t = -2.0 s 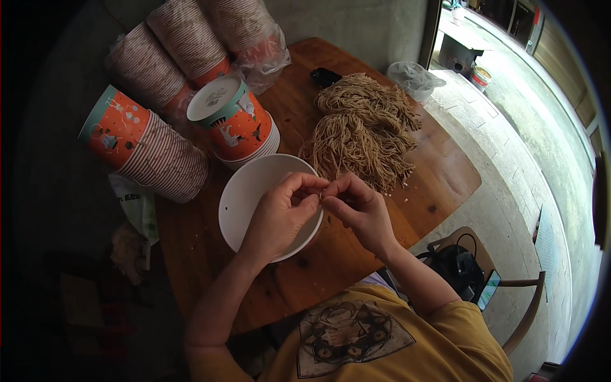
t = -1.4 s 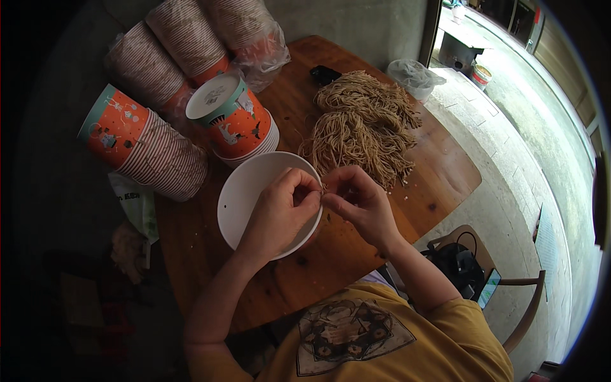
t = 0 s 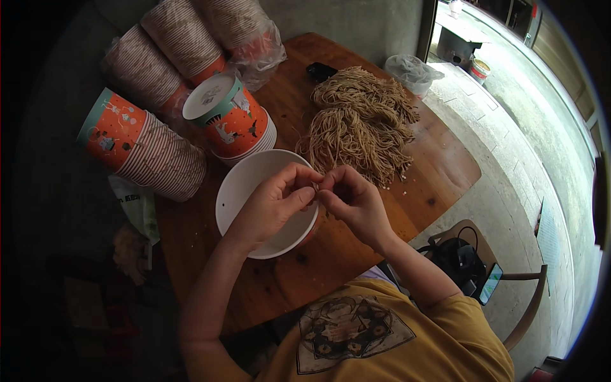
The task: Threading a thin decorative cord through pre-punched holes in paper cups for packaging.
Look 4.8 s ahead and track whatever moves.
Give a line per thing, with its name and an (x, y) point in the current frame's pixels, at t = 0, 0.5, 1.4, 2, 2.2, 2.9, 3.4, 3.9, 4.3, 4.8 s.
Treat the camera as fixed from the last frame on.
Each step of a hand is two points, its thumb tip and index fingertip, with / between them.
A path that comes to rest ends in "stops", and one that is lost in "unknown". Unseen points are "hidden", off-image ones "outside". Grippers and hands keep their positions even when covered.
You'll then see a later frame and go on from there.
left hand: (314, 188)/(318, 184) (314, 190)/(315, 189) (314, 190)/(313, 186) (312, 192)/(309, 185) (312, 191)/(307, 185) (313, 191)/(309, 186) (312, 190)/(309, 187) (312, 197)/(306, 192) (308, 192)/(305, 187) (306, 186)/(305, 188)
right hand: (322, 194)/(326, 190) (321, 192)/(325, 189) (323, 192)/(325, 190) (324, 193)/(326, 191) (331, 189)/(331, 190) (330, 183)/(326, 186) (328, 185)/(326, 189) (327, 187)/(323, 192) stops

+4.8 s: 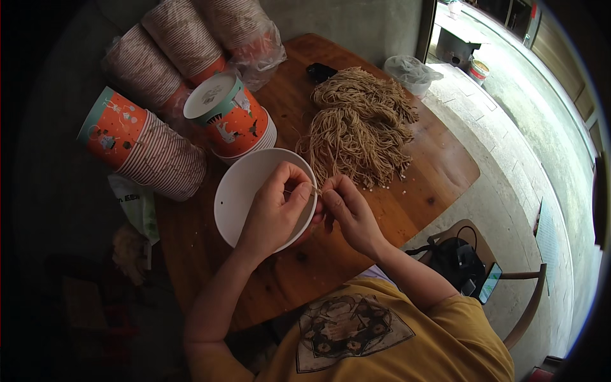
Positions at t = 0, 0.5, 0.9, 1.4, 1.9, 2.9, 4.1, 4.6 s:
orange paper cup with white interior: (265, 202) (264, 201) (263, 201) (253, 191) (244, 193) (257, 214) (254, 212) (249, 211)
thin tan cord: (317, 190) (315, 191) (312, 193) (315, 186) (260, 203) (251, 193) (282, 197) (262, 199)
left hand: (307, 185)/(306, 186) (303, 178)/(302, 182) (298, 177)/(298, 182) (285, 228)/(281, 211) (282, 234)/(274, 216) (207, 241)/(217, 245) (238, 228)/(239, 220) (271, 232)/(268, 201)
right hand: (329, 190)/(323, 194) (327, 193)/(322, 198) (327, 201)/(324, 204) (344, 192)/(345, 185) (269, 209)/(267, 192) (336, 129)/(308, 125) (324, 185)/(317, 190) (302, 220)/(299, 212)

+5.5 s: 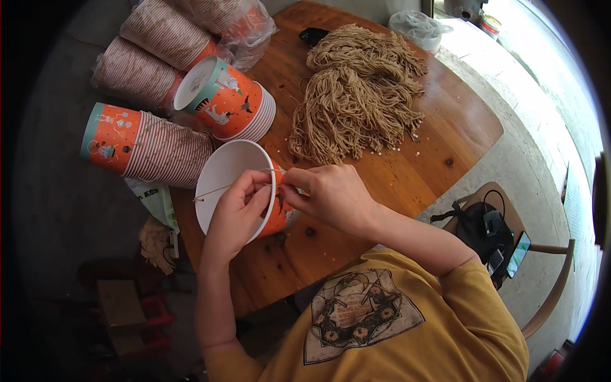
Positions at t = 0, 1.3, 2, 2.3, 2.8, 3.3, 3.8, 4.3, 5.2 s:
orange paper cup with white interior: (243, 192) (234, 190) (246, 186) (247, 185) (251, 182) (249, 181) (252, 181) (253, 180) (248, 177)
thin tan cord: (264, 171) (219, 192) (276, 152) (284, 140) (295, 154) (292, 156) (297, 143) (235, 180) (226, 180)
left hand: (269, 185)/(275, 179) (274, 156)/(281, 152) (287, 157)/(294, 158) (290, 152)/(297, 157) (291, 154)/(300, 151) (295, 164)/(296, 147) (297, 168)/(295, 142) (299, 167)/(294, 141) (297, 164)/(304, 132)
right hand: (291, 190)/(294, 184) (254, 167)/(266, 163) (257, 149)/(269, 141) (289, 131)/(293, 119) (309, 177)/(315, 167) (310, 157)/(283, 146) (312, 163)/(311, 156) (308, 165)/(310, 156) (312, 164)/(311, 150)

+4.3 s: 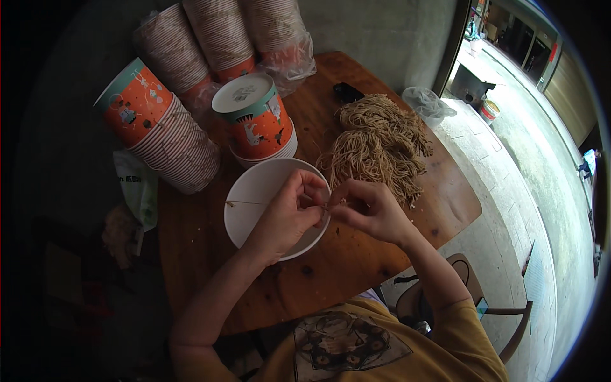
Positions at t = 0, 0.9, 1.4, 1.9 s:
left hand: (324, 210)/(324, 185) (327, 207)/(348, 183) (316, 210)/(332, 183) (323, 215)/(323, 201)

